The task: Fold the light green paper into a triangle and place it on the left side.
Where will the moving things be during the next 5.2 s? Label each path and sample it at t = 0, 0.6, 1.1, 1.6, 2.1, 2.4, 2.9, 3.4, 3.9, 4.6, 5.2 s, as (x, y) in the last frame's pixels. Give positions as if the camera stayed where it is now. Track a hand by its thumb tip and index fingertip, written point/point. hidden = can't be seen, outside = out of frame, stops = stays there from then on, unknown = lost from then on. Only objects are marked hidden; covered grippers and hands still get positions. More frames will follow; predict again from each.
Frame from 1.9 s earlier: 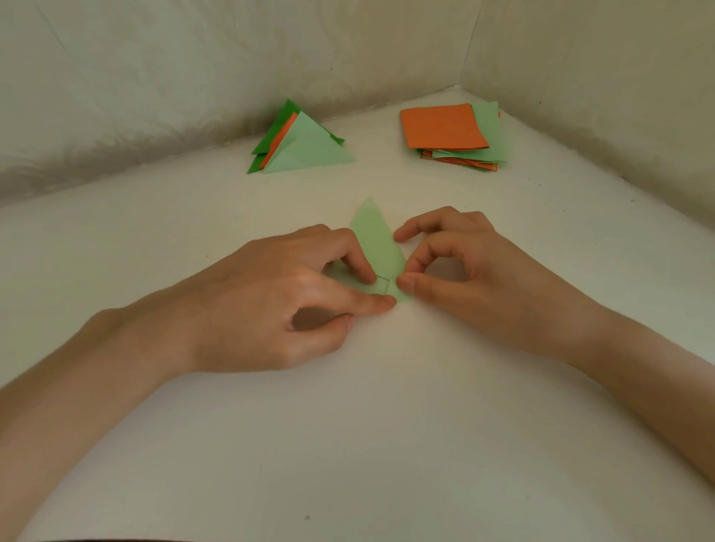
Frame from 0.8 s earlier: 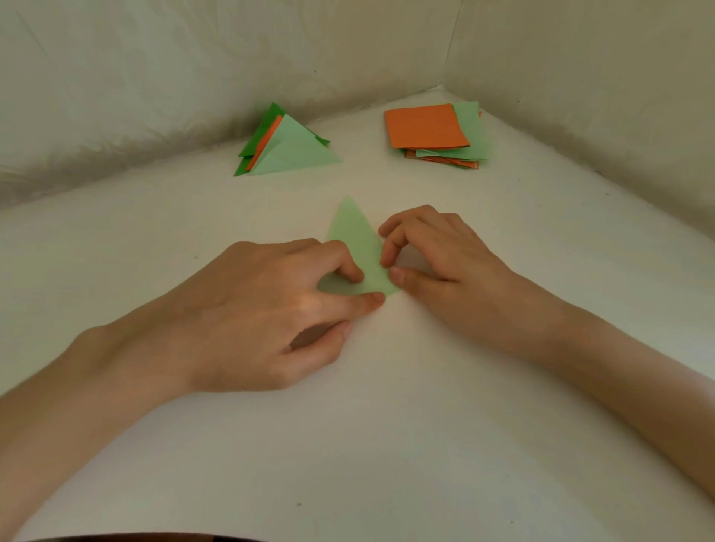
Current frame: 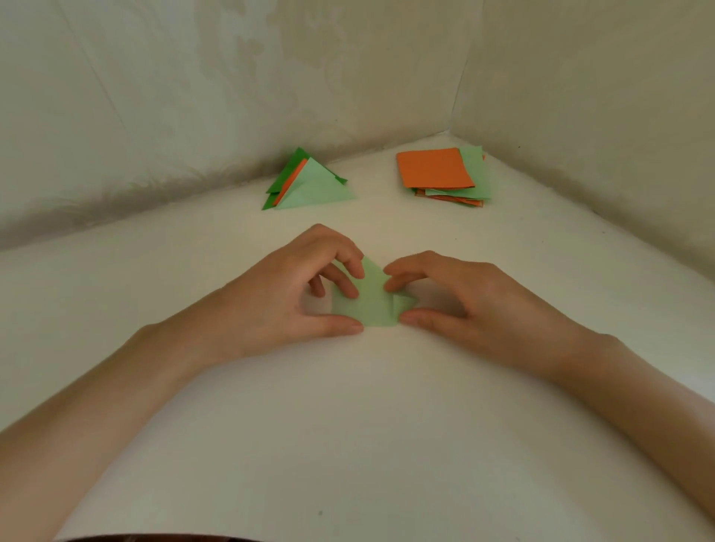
light green paper: (371, 295) (365, 279) (362, 277) (362, 276) (376, 283) (379, 283) (374, 283) (374, 295) (372, 295) (395, 273) (382, 312)
left hand: (369, 328)/(368, 279) (365, 311)/(355, 296) (362, 288)/(330, 294) (356, 280)/(333, 294) (335, 295)/(373, 296) (352, 324)/(377, 297) (357, 314)/(367, 310) (359, 293)/(375, 261) (370, 309)/(372, 271) (360, 283)/(390, 248) (393, 303)/(407, 270)
right hand: (399, 311)/(385, 274) (404, 298)/(402, 299) (394, 281)/(417, 300) (399, 278)/(428, 302) (410, 279)/(403, 267) (435, 266)/(428, 262) (405, 281)/(400, 263) (405, 284)/(398, 284) (394, 297)/(404, 280) (429, 242)/(421, 243) (401, 283)/(404, 277)

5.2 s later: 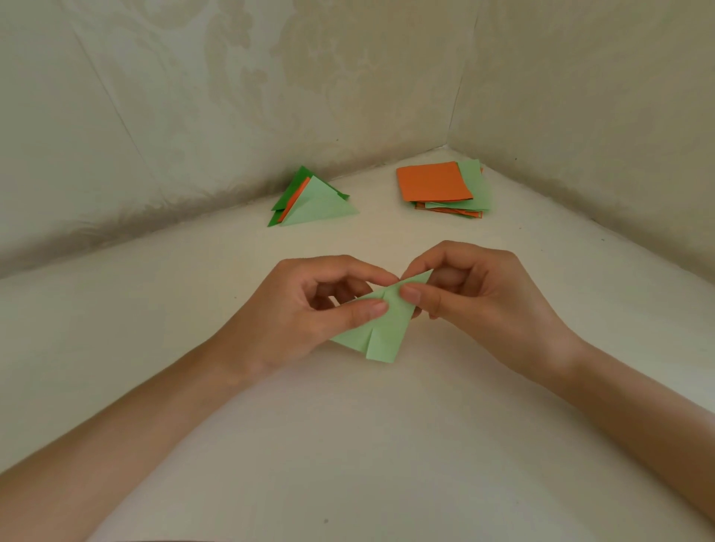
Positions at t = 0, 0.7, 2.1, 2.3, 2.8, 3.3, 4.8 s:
light green paper: (383, 322) (376, 337) (360, 290) (360, 293) (413, 298) (415, 305) (413, 311)
left hand: (393, 313)/(405, 281) (391, 309)/(395, 303) (359, 250)/(360, 251) (357, 253)/(359, 253) (373, 292)/(384, 255) (371, 268)/(384, 282) (332, 282)/(376, 290)
right hand: (401, 293)/(403, 288) (393, 299)/(395, 305) (387, 285)/(402, 317) (388, 287)/(406, 315) (422, 265)/(406, 268) (401, 266)/(402, 299) (445, 295)/(398, 296)

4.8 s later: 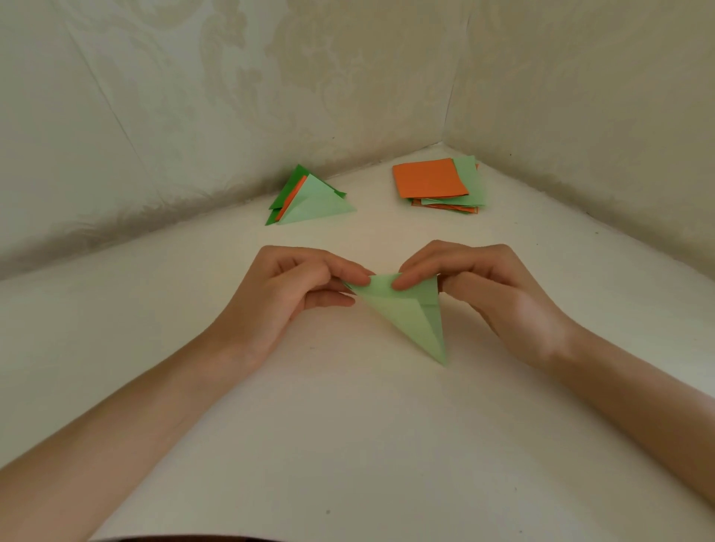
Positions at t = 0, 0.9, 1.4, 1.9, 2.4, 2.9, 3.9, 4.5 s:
light green paper: (410, 305) (407, 287) (405, 292) (400, 286) (413, 295) (399, 296) (392, 298) (308, 202)
left hand: (330, 278)/(373, 285) (366, 286)/(362, 276) (373, 297)/(370, 291) (361, 315)/(387, 313) (360, 316)/(383, 314) (314, 317)/(340, 310) (345, 310)/(352, 304) (278, 231)/(291, 216)
right hand: (442, 289)/(395, 291) (413, 266)/(416, 262) (418, 270)/(410, 258) (447, 298)/(392, 292) (530, 291)/(472, 293) (452, 315)/(402, 308) (399, 296)/(402, 268) (321, 189)/(317, 183)

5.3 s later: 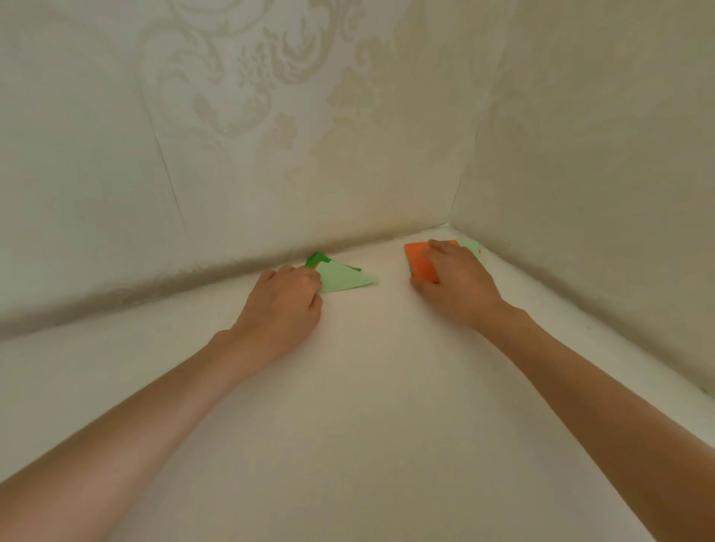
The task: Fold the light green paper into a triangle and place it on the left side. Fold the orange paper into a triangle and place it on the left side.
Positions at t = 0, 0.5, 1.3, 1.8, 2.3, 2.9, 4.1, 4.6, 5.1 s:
orange paper: (425, 259) (446, 274) (439, 392) (429, 374) (424, 374) (422, 359) (426, 365) stops
left hand: (311, 289)/(315, 291) (369, 274)/(350, 230) (401, 396)/(417, 401) (431, 373)/(413, 363) (430, 361)/(430, 330) (425, 337)/(435, 318) (422, 337)/(436, 324) (416, 335)/(430, 324) (411, 343)/(423, 334)
right hand: (420, 274)/(423, 264) (493, 248)/(473, 259) (451, 419)/(440, 412) (430, 355)/(462, 375) (427, 353)/(456, 368) (451, 342)/(443, 345) (460, 338)/(462, 346) (477, 327)/(467, 345) (477, 325)/(473, 349)

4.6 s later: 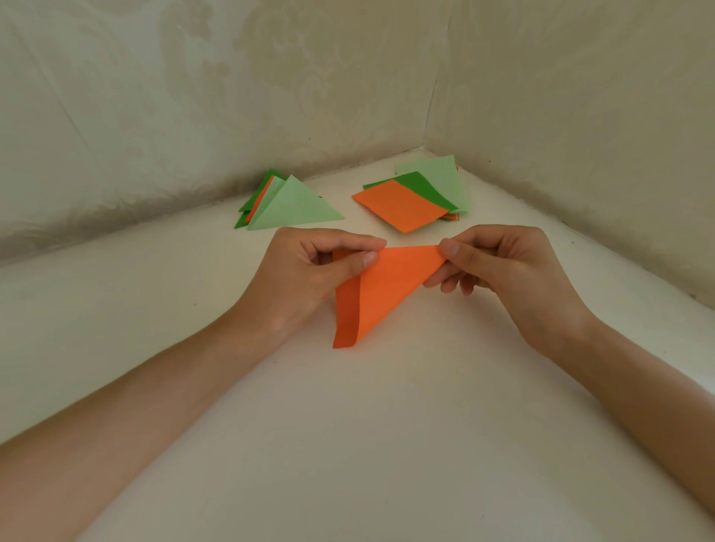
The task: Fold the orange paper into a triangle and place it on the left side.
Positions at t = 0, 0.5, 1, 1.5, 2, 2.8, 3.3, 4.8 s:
orange paper: (380, 284) (385, 290) (372, 306) (382, 304) (384, 309) (374, 318) (379, 301) (362, 287)
left hand: (375, 257)/(388, 239) (371, 268)/(383, 255) (371, 278)/(380, 271) (351, 301)/(384, 293) (347, 304)/(393, 270) (345, 309)/(393, 272) (344, 306)/(352, 286) (374, 334)/(368, 313)
right hand: (444, 242)/(433, 264) (445, 241)/(441, 268) (421, 279)/(435, 291) (491, 282)/(426, 269) (480, 352)/(405, 313) (483, 345)/(380, 318) (435, 295)/(382, 274) (375, 316)/(371, 313)

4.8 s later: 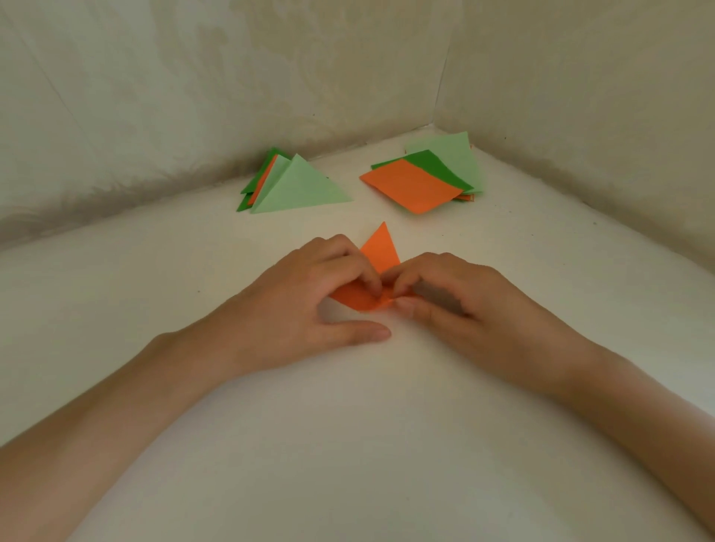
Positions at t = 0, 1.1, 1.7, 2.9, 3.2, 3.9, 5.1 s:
left hand: (389, 322)/(381, 299) (370, 332)/(405, 324) (371, 332)/(402, 326) (392, 315)/(379, 305) (389, 311)/(382, 293) (374, 265)/(343, 276) (349, 323)/(382, 306)
right hand: (389, 302)/(385, 299) (399, 319)/(404, 316) (413, 306)/(401, 304) (411, 323)/(412, 318) (405, 303)/(410, 303) (414, 281)/(429, 299) (416, 284)/(406, 274)

